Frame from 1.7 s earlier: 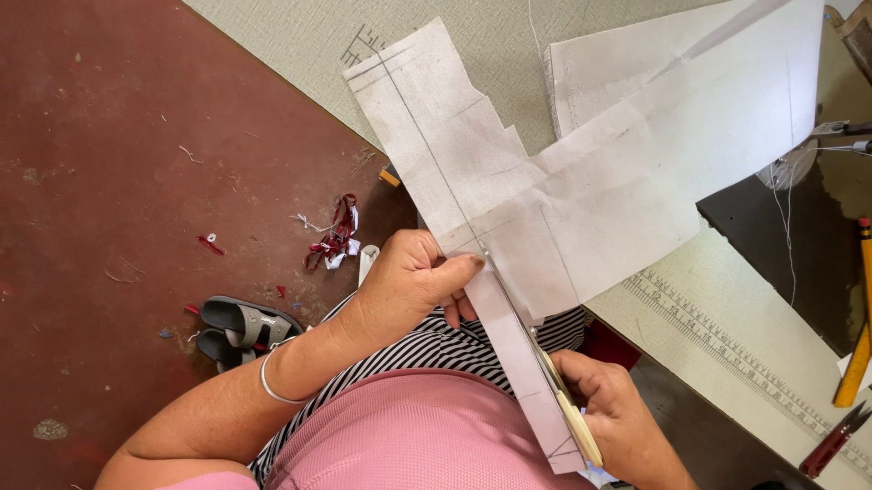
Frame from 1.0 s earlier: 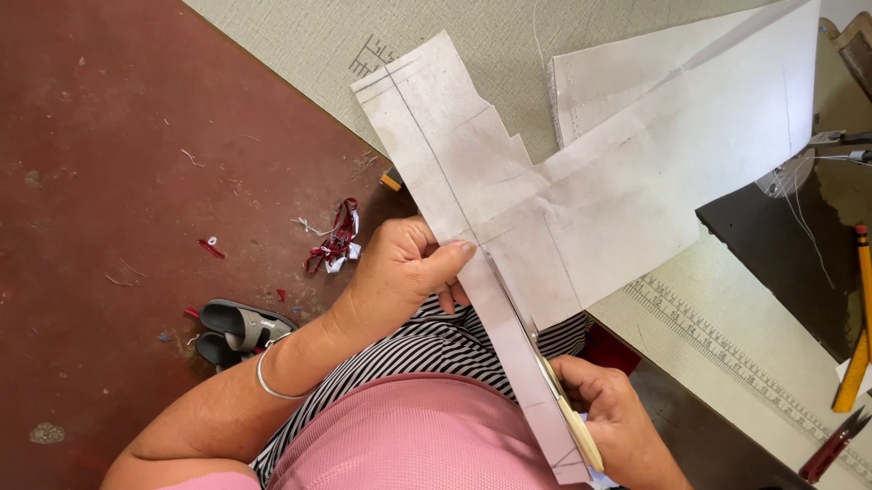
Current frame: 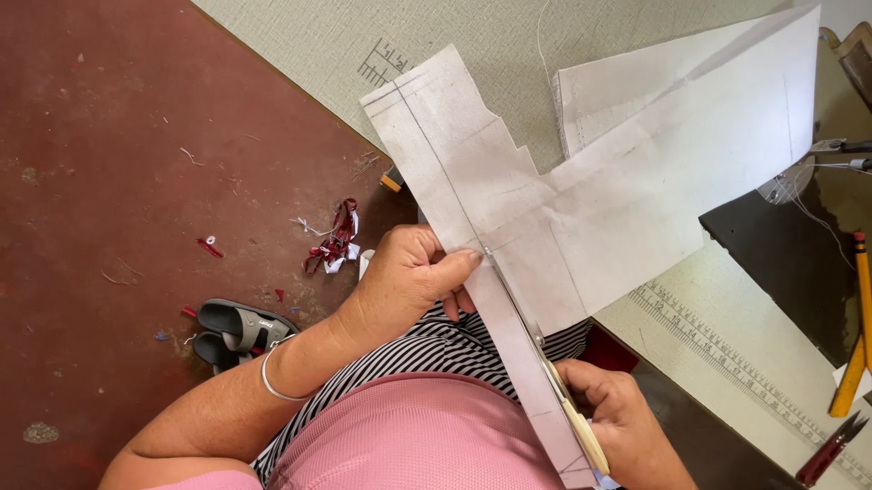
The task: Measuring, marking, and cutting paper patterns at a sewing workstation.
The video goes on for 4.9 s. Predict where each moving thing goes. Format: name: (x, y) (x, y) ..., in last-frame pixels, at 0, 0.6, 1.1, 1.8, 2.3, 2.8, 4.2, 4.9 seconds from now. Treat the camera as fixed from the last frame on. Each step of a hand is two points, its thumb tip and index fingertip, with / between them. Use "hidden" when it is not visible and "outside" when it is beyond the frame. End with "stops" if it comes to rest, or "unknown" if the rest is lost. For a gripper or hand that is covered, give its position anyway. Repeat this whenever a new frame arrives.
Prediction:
cream-handled scissors: (544, 357) (543, 351) (543, 350) (544, 350) (545, 350) (539, 339) (538, 338) (531, 331)
narrow white paper strip: (477, 282) (478, 284) (475, 279) (477, 282) (476, 283) (482, 288) (483, 295) (484, 303)
left hand: (475, 256)/(482, 279) (478, 263)/(480, 291) (469, 246)/(474, 268) (469, 252)/(469, 277) (459, 229)/(464, 255) (464, 239)/(468, 264) (456, 244)/(444, 280) (464, 245)/(455, 276)
right hand: (534, 412)/(535, 403) (535, 403)/(533, 393) (540, 407)/(535, 399) (542, 401)/(533, 388) (539, 404)/(534, 389) (551, 393)/(524, 374) (537, 394)/(541, 394) (538, 389)/(547, 389)

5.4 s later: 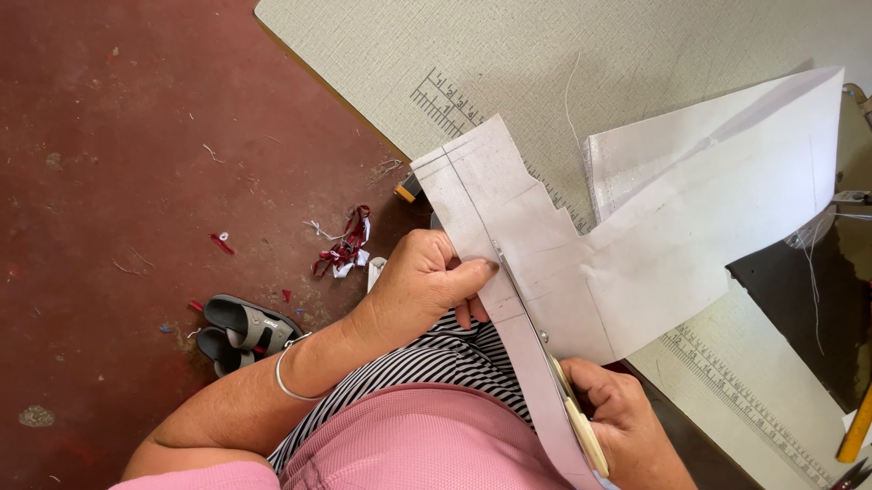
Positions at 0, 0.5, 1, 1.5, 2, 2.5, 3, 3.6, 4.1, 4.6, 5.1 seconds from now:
cream-handled scissors: (548, 354) (549, 354) (542, 344) (544, 343) (542, 342) (541, 341) (540, 341) (536, 340) (537, 341) (535, 340) (533, 334)
narrow white paper strip: (510, 324) (507, 324) (508, 329) (508, 328) (509, 329) (507, 329) (507, 329) (505, 334) (507, 334) (506, 335) (509, 344)
left hand: (488, 270)/(482, 302) (481, 253)/(472, 282) (487, 255)/(475, 285) (485, 256)/(477, 285) (485, 257)/(474, 287) (483, 258)/(472, 288) (482, 259)/(467, 292) (471, 236)/(483, 253) stops
right hand: (547, 410)/(563, 411) (546, 410)/(553, 411) (546, 405)/(550, 403) (537, 397)/(556, 398) (537, 399)/(547, 398) (545, 399)/(554, 397) (539, 395)/(555, 398) (540, 400)/(532, 387) (536, 393)/(542, 394) (536, 399)/(532, 391) (532, 398)/(521, 378)

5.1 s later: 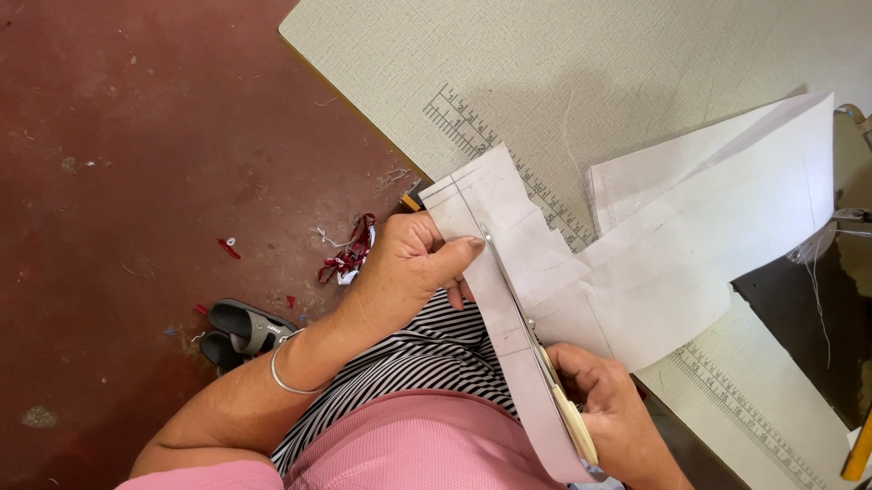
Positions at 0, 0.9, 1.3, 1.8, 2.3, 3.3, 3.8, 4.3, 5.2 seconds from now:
narrow white paper strip: (514, 351) (516, 357) (517, 363) (514, 362) (517, 374) (518, 382) (516, 381) (514, 385) (510, 387)
left hand: (479, 244)/(486, 262) (469, 232)/(473, 272) (473, 235)/(476, 274) (470, 236)/(473, 266) (477, 242)/(480, 267) (486, 252)/(479, 287) (482, 247)/(477, 270) stops
right hand: (535, 406)/(524, 387) (540, 402)/(535, 393) (541, 404)/(531, 388) (559, 404)/(538, 393) (537, 395)/(516, 367) (524, 402)/(516, 369) (519, 392)/(518, 375) (517, 396)/(518, 375) (524, 384)/(517, 380)

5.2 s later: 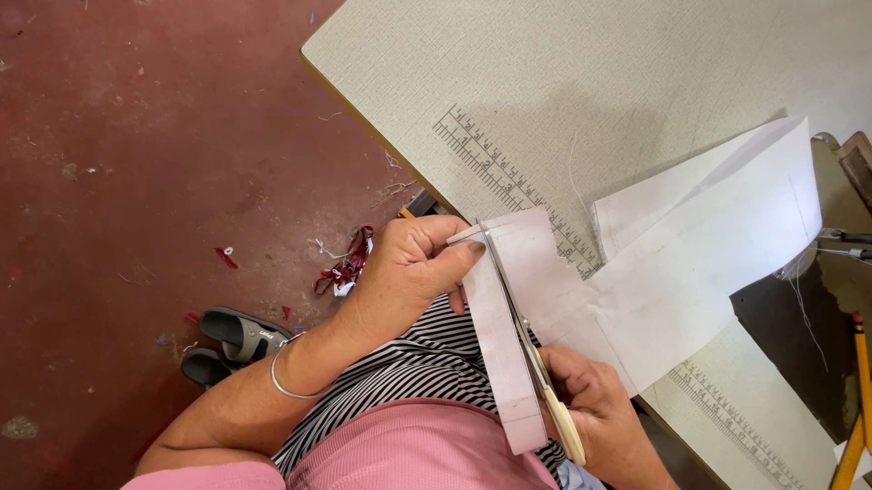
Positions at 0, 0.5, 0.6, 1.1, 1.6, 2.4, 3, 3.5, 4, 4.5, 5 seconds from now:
cream-handled scissors: (529, 342) (528, 342) (530, 341) (525, 343) (531, 344) (477, 313) hidden hidden (629, 281) (615, 235) (721, 154)
large white pattern paper: (658, 271) (659, 272) (661, 272) (683, 270) (768, 292) (699, 243) outside outside outside outside outside
narrow white paper strip: (514, 392) (514, 394) (515, 394) (513, 396) (541, 435) (519, 395) hidden hidden (623, 318) (626, 285) (711, 236)
left hand: (480, 244)/(480, 274) (482, 245)/(480, 272) (481, 245)/(480, 273) (490, 252)/(480, 284) (549, 378)/(541, 393) (503, 312)/(515, 326) unknown
right hand: (524, 392)/(518, 389) (518, 397)/(525, 392) (518, 396)/(521, 388) (512, 388)/(517, 385) (520, 424)/(541, 411) (564, 347)/(659, 282) outside outside outside outside outside

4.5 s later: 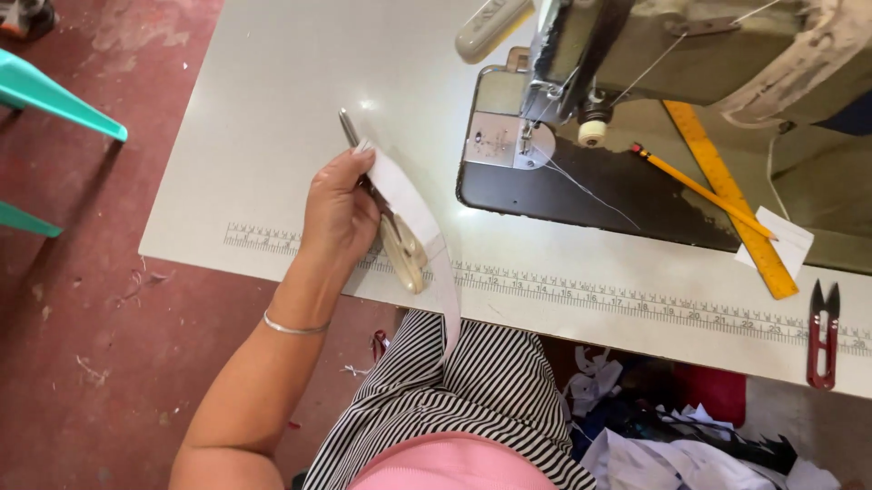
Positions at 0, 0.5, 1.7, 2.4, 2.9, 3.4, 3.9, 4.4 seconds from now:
cream-handled scissors: (383, 212) (387, 123) (388, 104) (399, 113) stops
large white pattern paper: (807, 476) (789, 478) (754, 452) stops
narrow white paper strip: (431, 238) (454, 166) (477, 154) (478, 159) (328, 349) (338, 411) (366, 376) (362, 365)
left hand: (369, 155)/(368, 153) (390, 67)/(385, 79) (387, 53)/(382, 62) (395, 69)/(392, 68) (396, 193)/(405, 187) (457, 301)/(463, 296) (448, 327)/(464, 337) (448, 314)/(460, 328)
right hand: (782, 398)/(835, 405) (797, 468)/outside (581, 254)/(594, 242) (576, 251)/(582, 248) (507, 303)/(506, 297) (460, 309)/(464, 276) (465, 301)/(468, 306) (465, 305)/(464, 295)

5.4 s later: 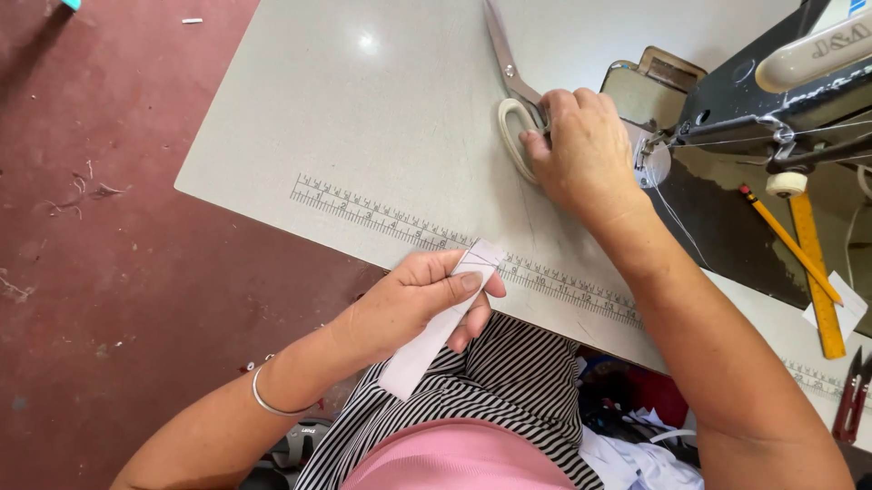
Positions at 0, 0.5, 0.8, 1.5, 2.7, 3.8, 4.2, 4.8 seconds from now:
narrow white paper strip: (436, 327) (414, 277) (453, 288) (506, 294) (440, 387) (429, 389) (447, 348) (435, 321)
left hand: (482, 280)/(502, 293) (482, 260)/(489, 238) (504, 300)/(511, 258) (515, 320)/(518, 276) (510, 312)/(548, 329) (503, 329)/(534, 354) (498, 313)/(491, 318) (469, 285)/(485, 255)
right hand: (529, 138)/(547, 108) (523, 274)/(498, 291) (522, 290)/(510, 299) (544, 283)/(516, 285) (548, 313)/(550, 308) (540, 316)/(532, 317) (540, 272)/(539, 241) (540, 140)/(546, 104)

